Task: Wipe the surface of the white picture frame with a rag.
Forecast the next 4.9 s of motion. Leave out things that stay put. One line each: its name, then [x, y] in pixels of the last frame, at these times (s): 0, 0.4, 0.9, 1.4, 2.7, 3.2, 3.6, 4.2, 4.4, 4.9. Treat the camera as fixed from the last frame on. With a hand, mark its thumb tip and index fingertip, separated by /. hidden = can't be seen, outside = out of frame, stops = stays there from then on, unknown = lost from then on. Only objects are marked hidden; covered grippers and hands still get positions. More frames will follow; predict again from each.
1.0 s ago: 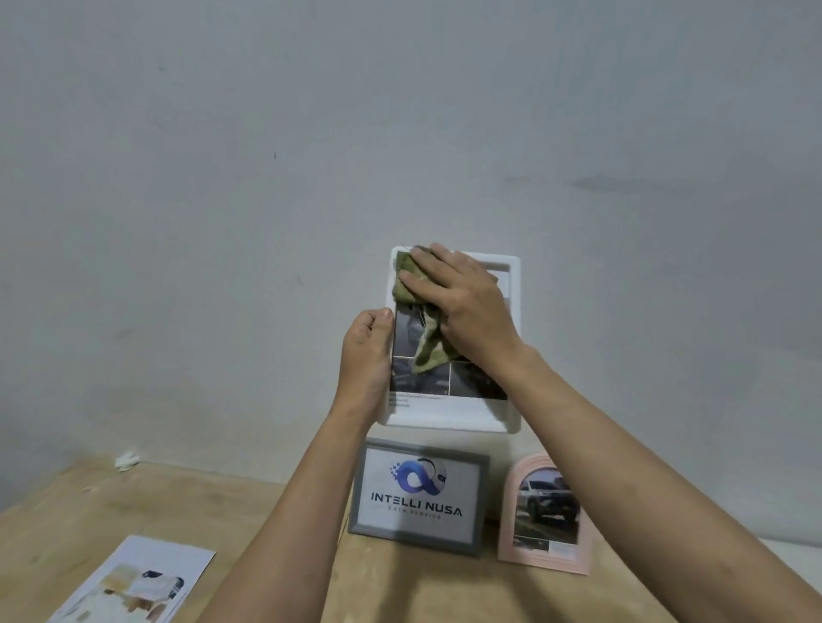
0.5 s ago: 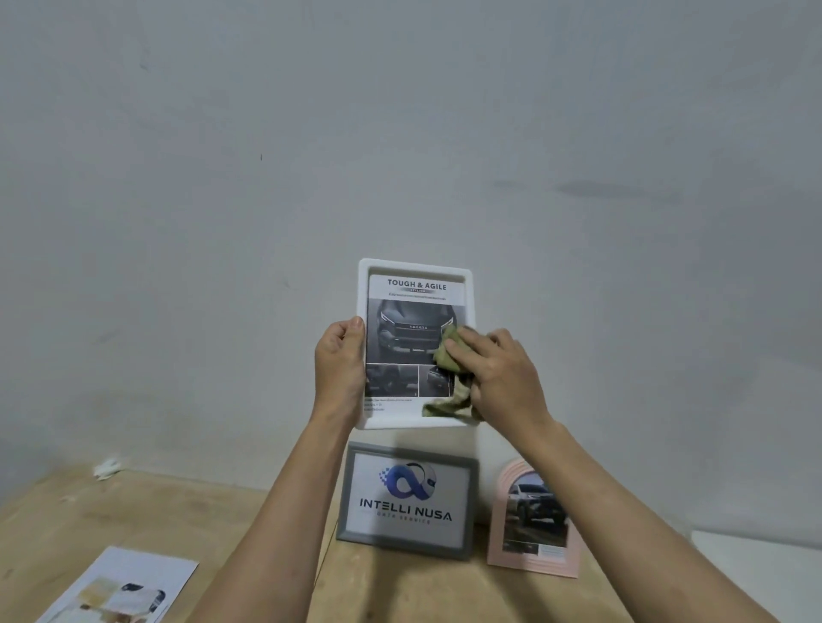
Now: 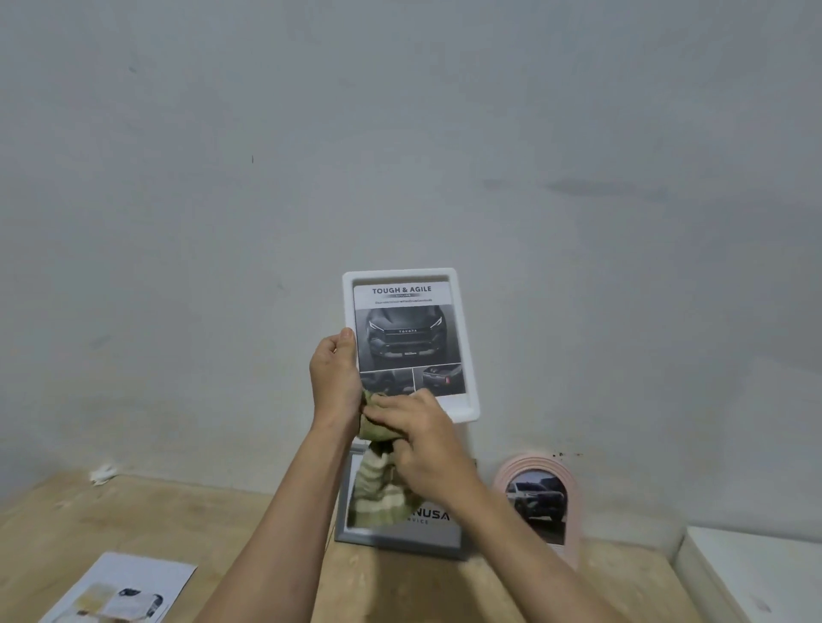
white picture frame: [410, 348] [451, 373] [432, 367] [411, 360] [370, 393] [260, 438] [203, 484] [203, 519] [221, 509] [400, 514]
green striped rag: [380, 456] [400, 276] [451, 275] [463, 377] [335, 457] [285, 490] [291, 473] [284, 516] [293, 512] [293, 512]
left hand: [347, 330]/[361, 343] [386, 332]/[397, 346] [366, 340]/[381, 353] [352, 338]/[366, 347] [315, 353]/[336, 361] [217, 403]/[228, 410] [159, 452]/[166, 457] [155, 487]/[161, 493] [175, 474]/[179, 480] [366, 481]/[370, 492]
right hand: [403, 439]/[362, 410] [411, 292]/[392, 255] [450, 311]/[445, 267] [456, 415]/[457, 358] [354, 444]/[313, 419] [279, 441]/[266, 421] [284, 432]/[275, 421] [272, 498]/[272, 496] [272, 473]/[266, 487] [447, 517]/[440, 507]

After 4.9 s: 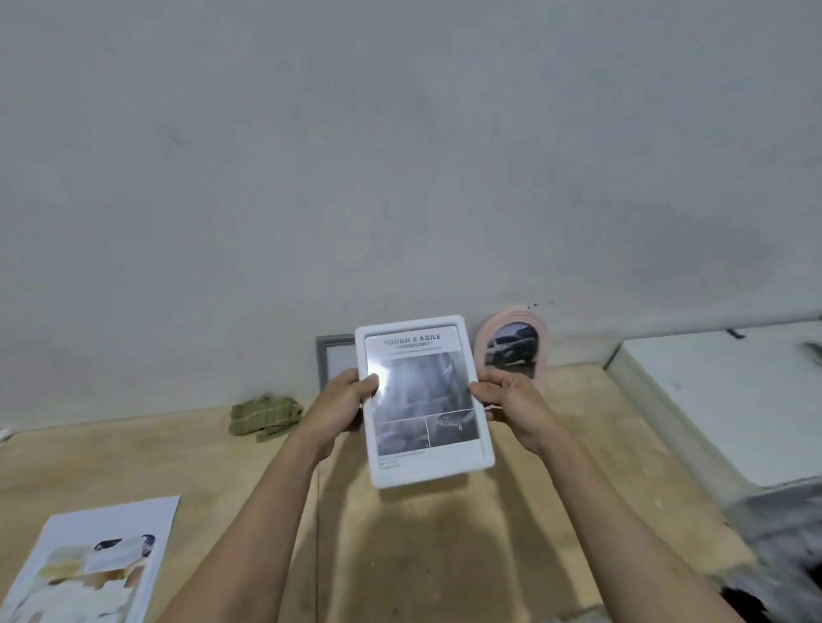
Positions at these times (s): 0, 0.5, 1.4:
white picture frame: [423, 401] [624, 361] [627, 360]
left hand: [379, 378]/[381, 386] [597, 328]/[603, 341] [596, 341]/[596, 339]
right hand: [472, 392]/[461, 384] [668, 373]/[658, 365] [657, 376]/[651, 371]

